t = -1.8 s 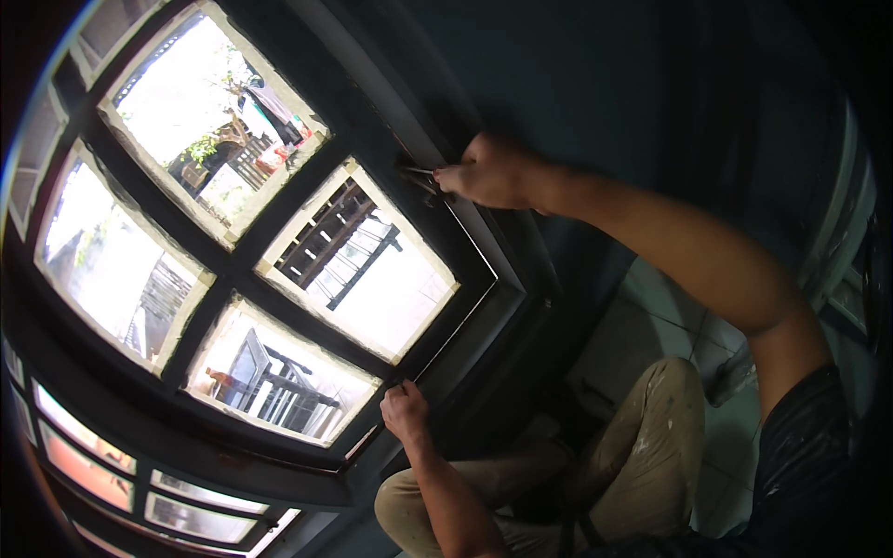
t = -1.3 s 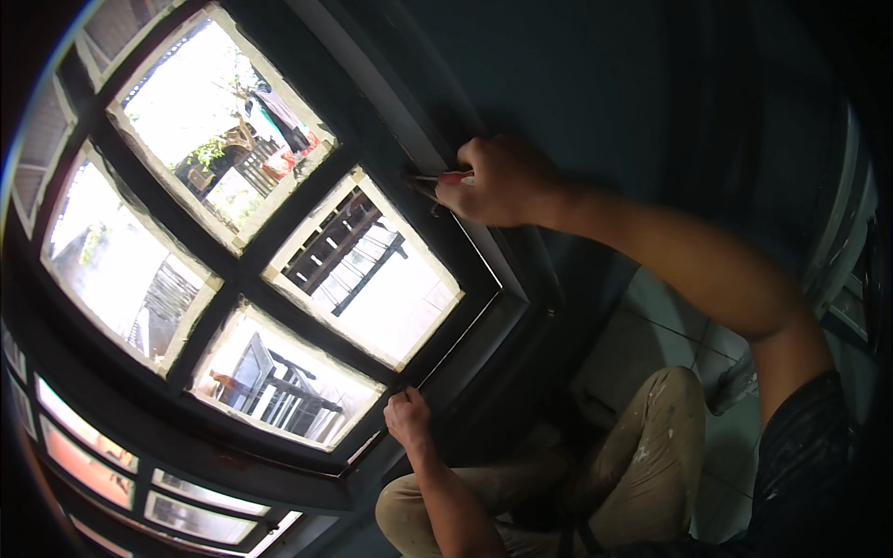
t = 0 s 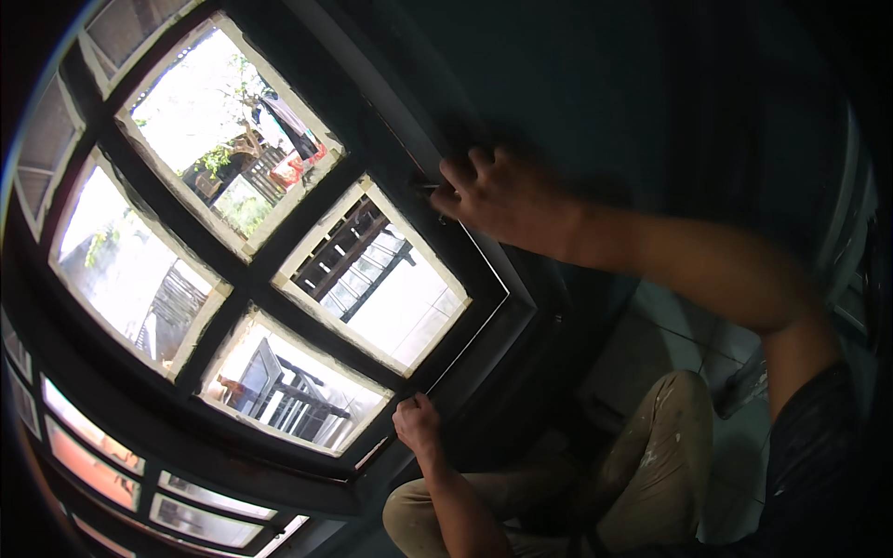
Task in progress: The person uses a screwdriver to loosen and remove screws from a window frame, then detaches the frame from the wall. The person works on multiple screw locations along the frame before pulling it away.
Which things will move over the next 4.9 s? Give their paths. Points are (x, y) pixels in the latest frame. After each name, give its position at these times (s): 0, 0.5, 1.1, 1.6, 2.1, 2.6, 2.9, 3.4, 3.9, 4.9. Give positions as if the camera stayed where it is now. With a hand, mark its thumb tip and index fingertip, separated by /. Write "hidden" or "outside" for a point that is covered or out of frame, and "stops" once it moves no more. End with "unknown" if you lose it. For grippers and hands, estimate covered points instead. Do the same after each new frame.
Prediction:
red and black handled screwdriver: (441, 187) (466, 181) (466, 192) (463, 189) (464, 187) (465, 188) (449, 192) (463, 187) (453, 192) (457, 197)
right hand: (474, 197)/(460, 184) (462, 190)/(488, 191) (468, 206)/(489, 201) (465, 205)/(487, 196) (466, 202)/(486, 199) (468, 200)/(488, 191) (461, 213)/(472, 195) (466, 195)/(486, 206) (467, 203)/(492, 199) (466, 204)/(484, 203)

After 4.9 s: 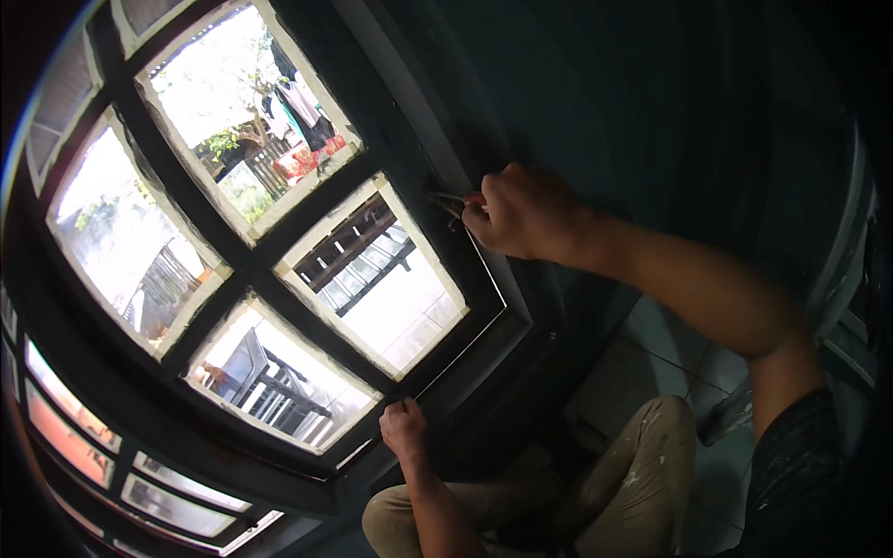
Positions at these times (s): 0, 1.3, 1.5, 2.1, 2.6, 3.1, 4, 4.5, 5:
red and black handled screwdriver: (472, 199) (474, 186) (473, 189) (482, 190) (467, 191) (455, 223) (486, 194) (481, 192) (471, 191)
right hand: (480, 208)/(497, 209) (482, 198)/(496, 196) (483, 200)/(494, 198) (485, 179)/(491, 200) (480, 201)/(499, 199) (476, 215)/(472, 191) (487, 196)/(515, 210) (483, 190)/(513, 205) (471, 188)/(500, 203)

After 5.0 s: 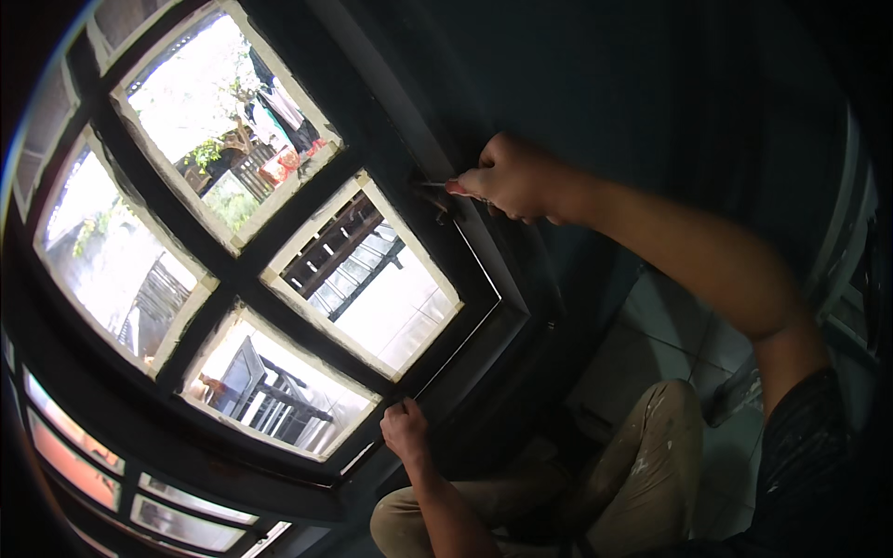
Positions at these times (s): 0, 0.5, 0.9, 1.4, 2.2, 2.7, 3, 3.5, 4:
red and black handled screwdriver: (456, 187) (447, 189) (440, 192) (454, 188) (461, 183) (453, 199) (450, 221) (463, 187) (467, 185)
right hand: (455, 183)/(487, 197) (441, 190)/(476, 203) (435, 191)/(470, 189) (451, 190)/(483, 198) (467, 185)/(501, 193) (460, 204)/(481, 195) (455, 222)/(487, 223) (468, 192)/(493, 194) (464, 193)/(492, 190)

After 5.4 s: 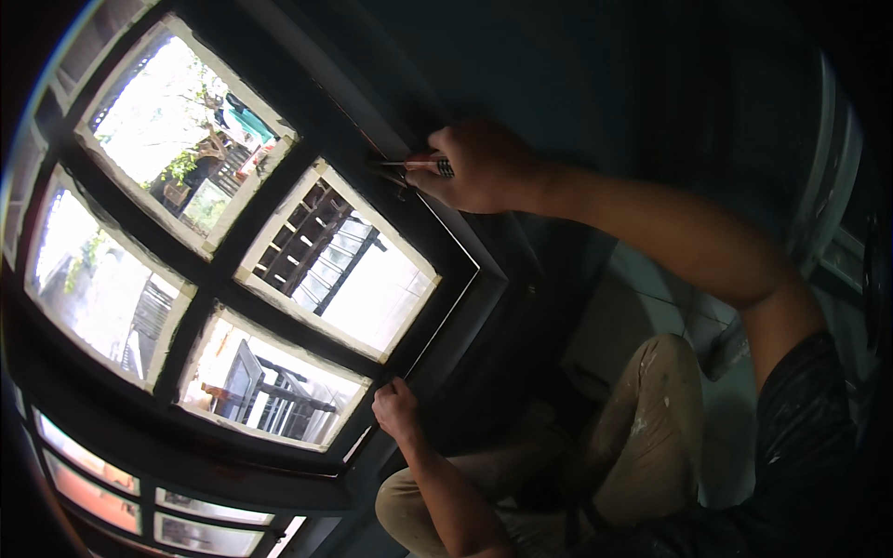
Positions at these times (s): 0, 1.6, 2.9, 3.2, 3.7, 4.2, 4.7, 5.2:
red and black handled screwdriver: (421, 163) (416, 169) (412, 159) (395, 163) (394, 161) (393, 160) (398, 161) (413, 165)
right hand: (420, 174)/(443, 171) (434, 178)/(430, 162) (422, 172)/(447, 171) (416, 169)/(431, 161) (421, 164)/(431, 158) (420, 166)/(424, 161) (424, 171)/(432, 166) (436, 179)/(431, 161)

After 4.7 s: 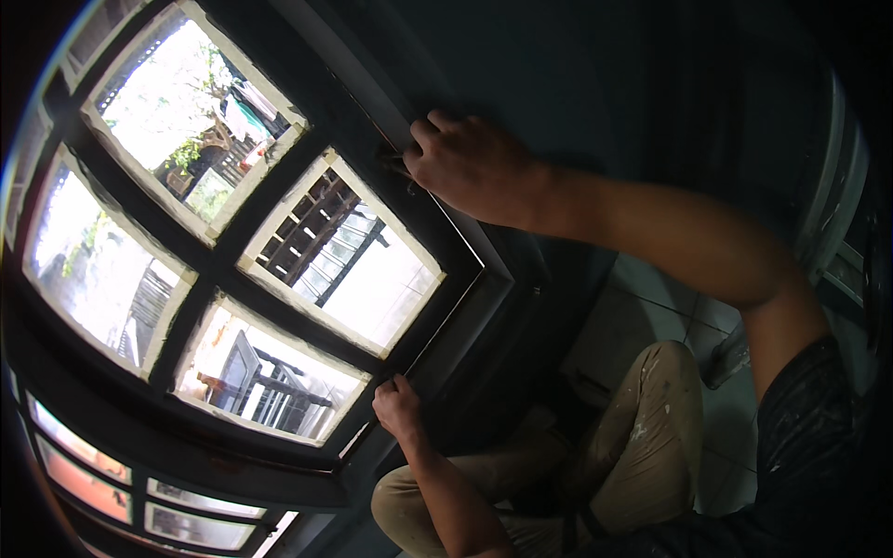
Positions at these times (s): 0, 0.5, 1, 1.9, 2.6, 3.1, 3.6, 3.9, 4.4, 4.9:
red and black handled screwdriver: (407, 155) (423, 160) (419, 155) (436, 156) (440, 166) (448, 164) (435, 166) (440, 163) stops
left hand: (395, 374)/(397, 384) (395, 374)/(397, 385) (395, 374)/(397, 385) (393, 155)/(433, 182) (414, 157)/(434, 171) (417, 147)/(442, 165) (409, 146)/(443, 162) (423, 153)/(438, 165) (418, 149)/(444, 163) (422, 157)/(442, 157)
right hand: (434, 166)/(442, 161) (446, 175)/(441, 156) (437, 160)/(439, 150) (429, 174)/(390, 152) (456, 169)/(465, 147) (475, 184)/(466, 143) (471, 182)/(467, 149) (458, 183)/(454, 151) (452, 176)/(450, 146) (456, 191)/(437, 155)

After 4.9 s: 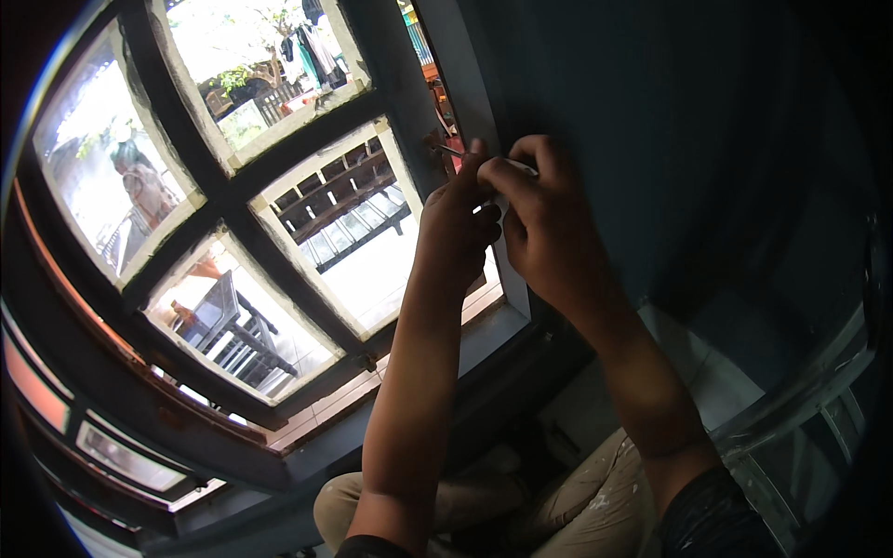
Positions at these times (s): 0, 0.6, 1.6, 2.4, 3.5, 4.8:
red and black handled screwdriver: (491, 163) (427, 246) (419, 245) (398, 274) (492, 282) (415, 201)
left hand: (477, 158)/(495, 165) (436, 212)/(442, 221) (436, 231)/(436, 251) (416, 252)/(416, 274) (434, 251)/(441, 238) (419, 197)/(428, 201)
right hand: (502, 203)/(496, 161) (441, 164)/(456, 153) (462, 132)/(464, 127) (598, 370)/(607, 363) (494, 311)/(505, 273) (377, 269)/(420, 209)

